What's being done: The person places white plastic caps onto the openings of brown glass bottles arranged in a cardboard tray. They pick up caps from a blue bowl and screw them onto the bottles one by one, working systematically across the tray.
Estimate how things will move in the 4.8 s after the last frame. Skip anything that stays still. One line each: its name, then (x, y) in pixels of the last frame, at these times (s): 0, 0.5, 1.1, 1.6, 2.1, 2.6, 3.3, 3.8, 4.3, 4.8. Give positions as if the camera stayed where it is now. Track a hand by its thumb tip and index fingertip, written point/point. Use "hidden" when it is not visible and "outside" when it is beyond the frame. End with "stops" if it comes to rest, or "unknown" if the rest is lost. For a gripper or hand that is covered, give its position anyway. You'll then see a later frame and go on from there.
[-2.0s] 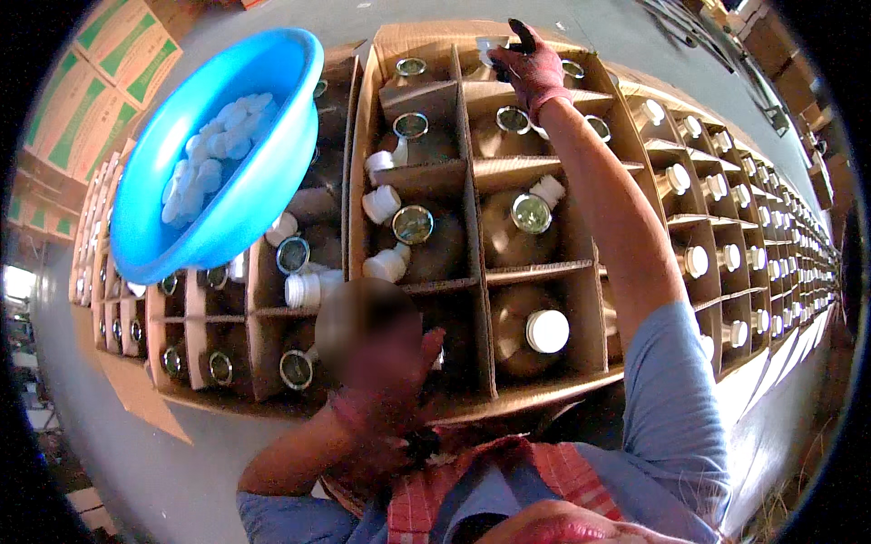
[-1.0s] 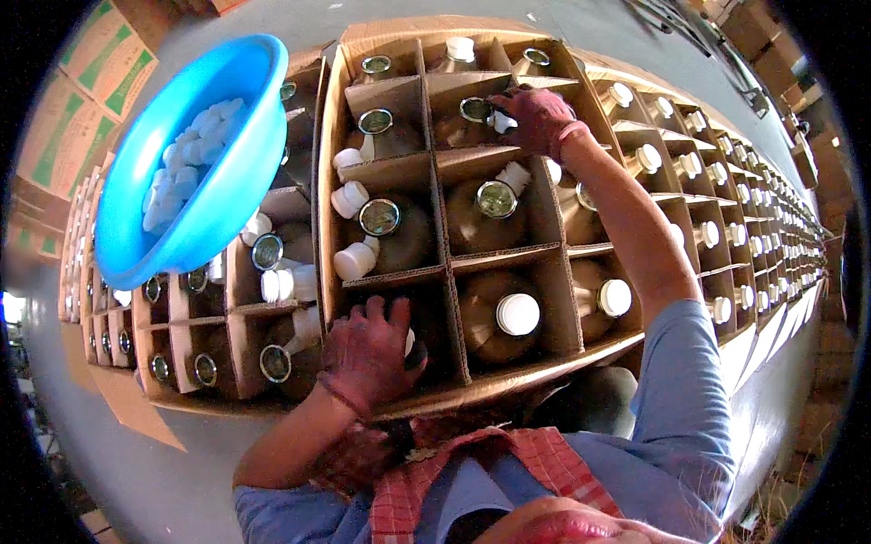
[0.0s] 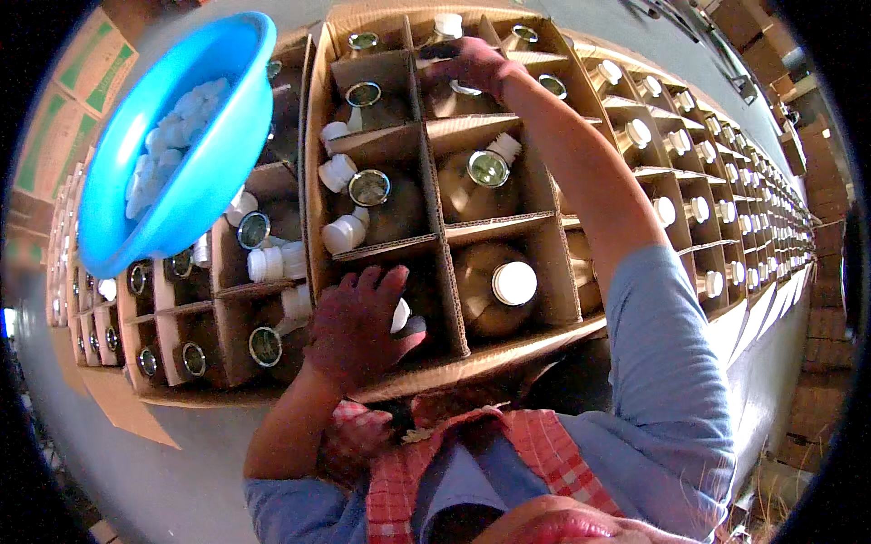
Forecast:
white plastic cap: (504, 148) (491, 136) (471, 166) (470, 170) stops
white plastic cap: (532, 143) (532, 143) (532, 143) (532, 143) (536, 145) (537, 153) (539, 81) (531, 78) (542, 84) (542, 84)
white plastic cap: hidden (574, 145) (574, 145) (574, 145) (574, 145) (574, 145) (574, 145) (574, 145) (575, 136) (599, 136)
left hand: (413, 336)/(395, 277) (400, 331)/(385, 271) (400, 330)/(380, 272) (397, 334)/(382, 278) (399, 326)/(387, 268) (404, 337)/(390, 280) (400, 351)/(384, 292) (401, 348)/(385, 283) (397, 332)/(382, 274) (404, 329)/(389, 269)
right hand: (428, 75)/(430, 62) (497, 151)/(483, 136) (466, 177)/(449, 149) (443, 143)/(451, 149) (534, 162)/(519, 133) (531, 156)/(516, 129) (525, 83)/(524, 71) (511, 75)/(513, 70) (576, 147)/(569, 138) (588, 140)/(593, 107)

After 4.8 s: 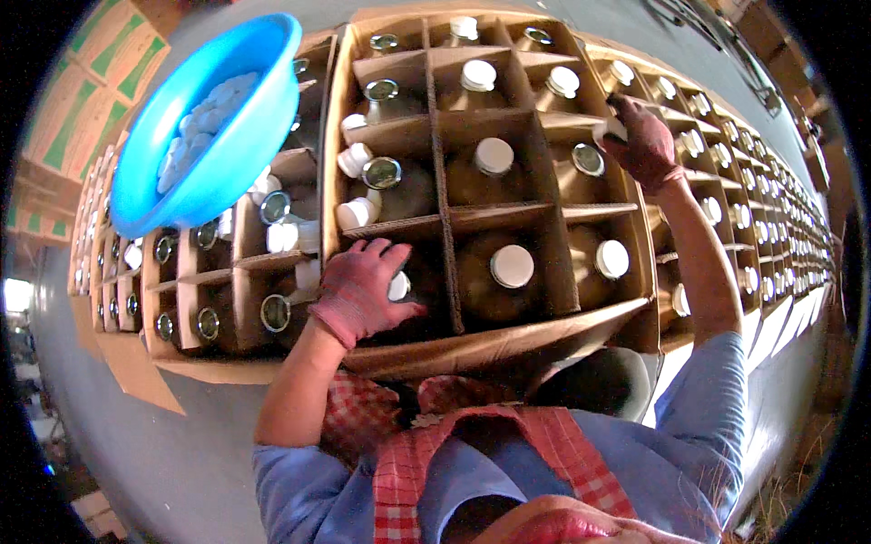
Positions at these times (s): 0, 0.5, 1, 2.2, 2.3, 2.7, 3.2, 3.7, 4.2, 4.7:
white plastic cap: (611, 131) (584, 155) hidden (578, 147) stops
white plastic cap: (357, 214) (351, 217) (354, 208) (384, 185) (399, 179) hidden hidden hidden hidden hidden
white plastic cap: (355, 159) (355, 159) (355, 159) (363, 42) (373, 33) (370, 41) stops
white plastic cap: (354, 122) (354, 122) (354, 122) (354, 122) (354, 122) (354, 122) (354, 122) (344, 128) (351, 133) (370, 81)
left hand: (412, 308)/(402, 250) (377, 233)/(356, 189) (363, 212)/(353, 209) (405, 205)/(410, 174) (416, 205)/(423, 173) (403, 215)/(412, 193) (415, 199)/(422, 177) (413, 193)/(423, 169) stops
right hand: (602, 137)/(608, 104) (576, 159)/(594, 134) (502, 143)/(505, 110) (373, 46)/(379, 44) (407, 39)/(390, 42) (356, 41)/(371, 38) (346, 105)/(357, 96) (347, 144)/(362, 122) (353, 136)/(362, 127) (380, 95)/(379, 83)

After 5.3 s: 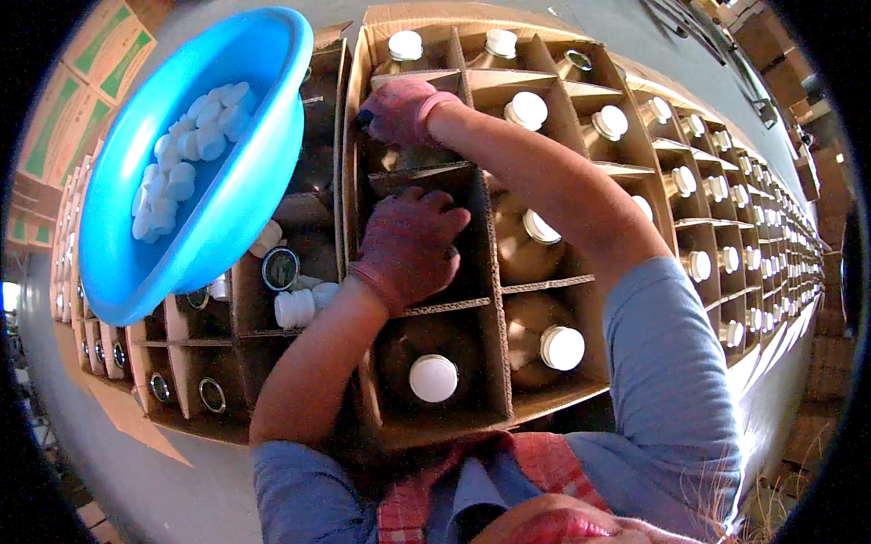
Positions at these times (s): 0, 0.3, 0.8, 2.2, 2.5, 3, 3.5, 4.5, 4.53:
white plastic cap: (385, 116) (409, 119) stops
white plastic cap: hidden hidden hidden hidden hidden (285, 168) (270, 49) (559, 58) (566, 57)
left hand: (451, 253)/(462, 222) (449, 260)/(465, 217) (448, 258)/(463, 215) (469, 248)/(469, 226) (468, 245)/(467, 225) (469, 248)/(473, 218) (448, 258)/(462, 216) (428, 275)/(447, 228) (432, 272)/(451, 226)
right hand: (372, 131)/(376, 122) (477, 53)/(477, 23) (491, 44)/(497, 29) (224, 120)/(216, 114) (253, 103)/(248, 98) (272, 172)/(270, 164) (296, 66)/(296, 32) (543, 65)/(548, 33) (550, 67)/(553, 32)

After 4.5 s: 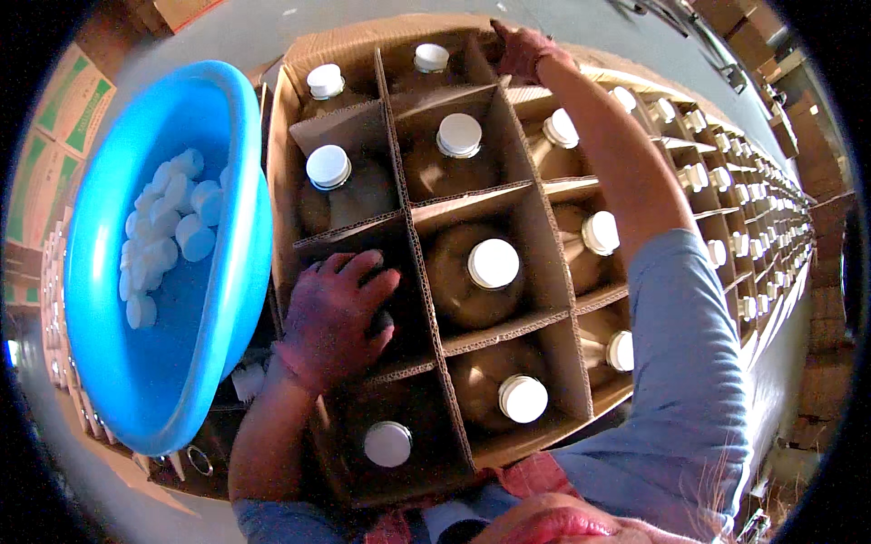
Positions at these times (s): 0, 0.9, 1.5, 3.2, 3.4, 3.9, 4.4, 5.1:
blue plastic bowl: (169, 256) (169, 256) (169, 256) (169, 256) (185, 273) (91, 313) (50, 318) (50, 318)
white plastic cap: (248, 385) (248, 385) (248, 385) (248, 385) (248, 385) (248, 385) (255, 377) (203, 404)
white plastic cap: hidden hidden hidden hidden hidden (179, 353) (181, 354) (133, 385)
left hand: (381, 327)/(392, 278) (392, 340)/(399, 296) (388, 334)/(387, 301) (418, 333)/(412, 311) (441, 357)/(428, 321) (124, 440)/(115, 413) (184, 400)/(177, 361) (140, 402)/(124, 371)
right hand: (494, 70)/(495, 30) (512, 49)/(520, 53) (500, 65)/(509, 64) (468, 139)/(472, 120) (314, 206)/(323, 205) (102, 343)/(122, 325) (263, 376)/(281, 349) (204, 414)/(231, 371)

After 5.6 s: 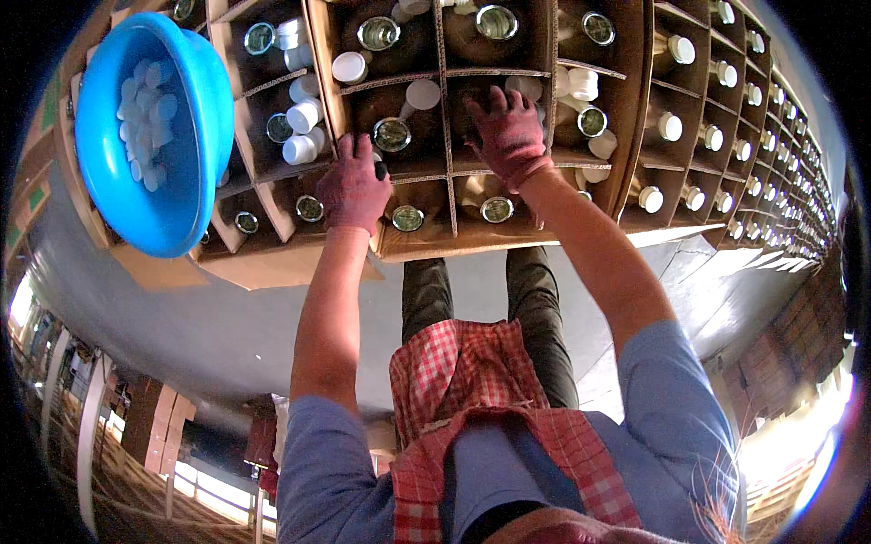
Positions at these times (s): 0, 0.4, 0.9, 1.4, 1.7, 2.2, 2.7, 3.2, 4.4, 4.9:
white plastic cap: (370, 163) (361, 153) (397, 127) (396, 115) (397, 120) (395, 125) (393, 132) stops
white plastic cap: (523, 88) (523, 88) (523, 88) (521, 82) (514, 82) (515, 120) (490, 202) (480, 206) (497, 214) (497, 214)
white plastic cap: (422, 94) (422, 94) (422, 94) (422, 94) (422, 94) (414, 90) (406, 230) (402, 212) (396, 212) (390, 219)
white plastic cap: (582, 84) (582, 84) (582, 84) (582, 84) (582, 84) (582, 84) (582, 84) (582, 84) (571, 25) (587, 19)
left hand: (382, 169)/(363, 141) (375, 165)/(366, 148) (425, 143)/(400, 107) (435, 118)/(400, 83) (434, 118)/(401, 82) (433, 100)/(407, 79) (405, 237)/(396, 207) (422, 211)/(398, 188) (411, 214)/(389, 189) (408, 222)/(383, 197)
right hand: (472, 138)/(466, 100) (466, 130)/(463, 98) (528, 96)/(545, 99) (503, 90)/(528, 93) (508, 90)/(532, 88) (494, 138)/(532, 111) (470, 223)/(469, 202) (466, 231)/(454, 214) (545, 15)/outside outside/(579, 4)

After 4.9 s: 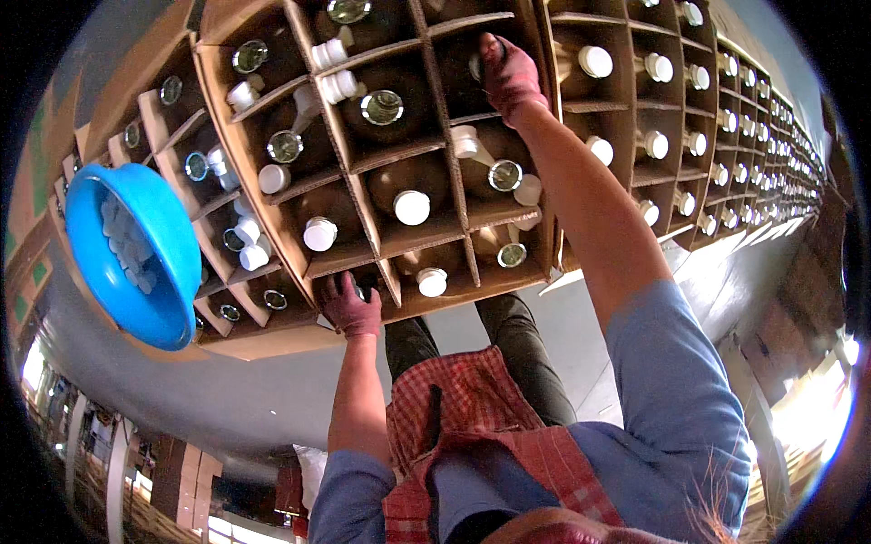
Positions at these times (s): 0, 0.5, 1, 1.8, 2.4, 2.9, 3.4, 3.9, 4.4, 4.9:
white plastic cap: (528, 189) (529, 191) (539, 98) hidden hidden outside hidden hidden hidden hidden
white plastic cap: (464, 140) (464, 140) (464, 140) (498, 177) (492, 164) (511, 173) stops
white plastic cap: (528, 220) (528, 220) (528, 220) (528, 220) (528, 220) (529, 222) (529, 224) (526, 221) (527, 242) (523, 258)
white plastic cap: (274, 178) (274, 178) (274, 178) (274, 178) (274, 178) (274, 178) (274, 178) (266, 162) (282, 141) (283, 134)
left hand: (371, 288)/(345, 269) (366, 283)/(340, 265) (482, 181)/(492, 159) (512, 187)/(516, 165) (519, 180)/(519, 146) (411, 191)/(393, 156) (274, 168)/(265, 145) (297, 165)/(278, 150) (315, 133)/(284, 114) (317, 128)/(278, 107)
right hand: (484, 34)/(486, 42) (521, 194)/(531, 179) (538, 107)/(549, 71) outside (509, 15)/(502, 7) (520, 212)/(534, 208) (527, 230)/(546, 215) (513, 219)/(539, 208) (516, 237)/(543, 225) (514, 252)/(535, 237)

